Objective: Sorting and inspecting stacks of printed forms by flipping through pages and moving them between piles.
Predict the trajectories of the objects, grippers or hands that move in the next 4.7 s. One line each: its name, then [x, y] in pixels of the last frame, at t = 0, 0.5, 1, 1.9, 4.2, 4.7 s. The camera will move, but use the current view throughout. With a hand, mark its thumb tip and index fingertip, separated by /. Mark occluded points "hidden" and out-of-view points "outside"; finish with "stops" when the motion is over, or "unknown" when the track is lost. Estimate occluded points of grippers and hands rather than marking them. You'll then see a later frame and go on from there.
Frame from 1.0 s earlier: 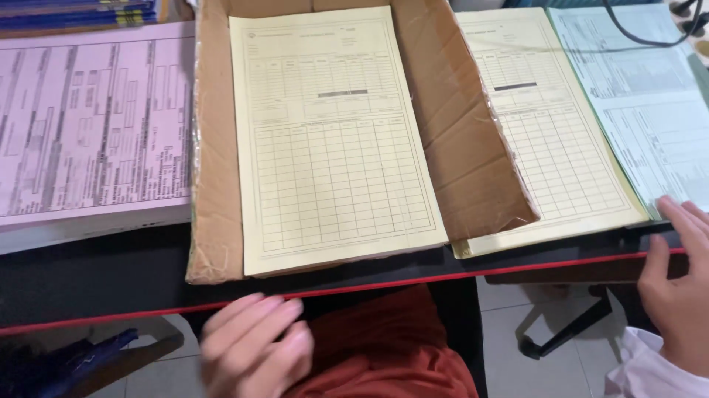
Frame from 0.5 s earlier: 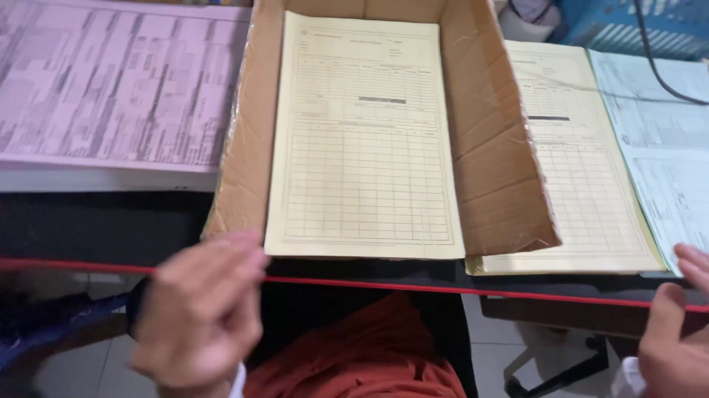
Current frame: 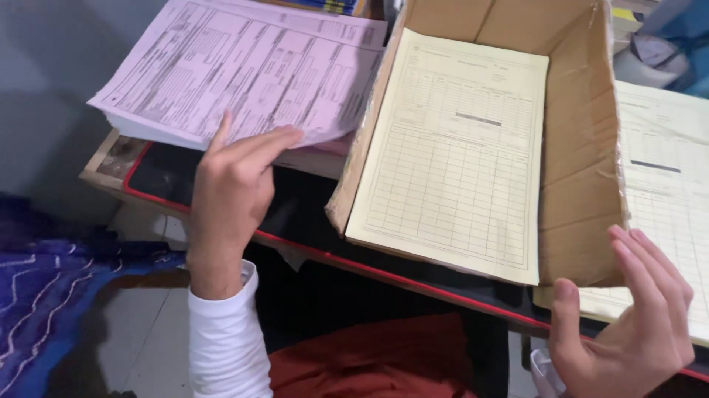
pink printed form: [244, 75] [376, 141] [474, 235] [462, 153] stops
left hand: [255, 164]/[298, 135] [472, 254]/[479, 249] [389, 271]/[416, 281] [377, 259]/[336, 198] [464, 271]/[466, 271] [440, 279]/[445, 274]
right hand: [569, 272]/[619, 245] [573, 280]/[613, 263] [519, 367]/[516, 375] [519, 295]/outside unknown

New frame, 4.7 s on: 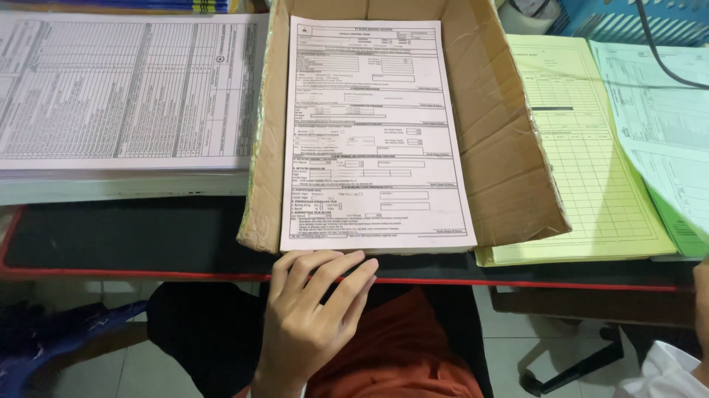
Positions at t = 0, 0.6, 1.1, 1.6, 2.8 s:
green printed form: hidden [569, 192] [392, 182] [347, 163] [366, 136]
left hand: [370, 271]/[374, 265] [382, 255]/[382, 245] [282, 297]/[301, 294] [296, 319]/[225, 282] [300, 261]/[249, 230]

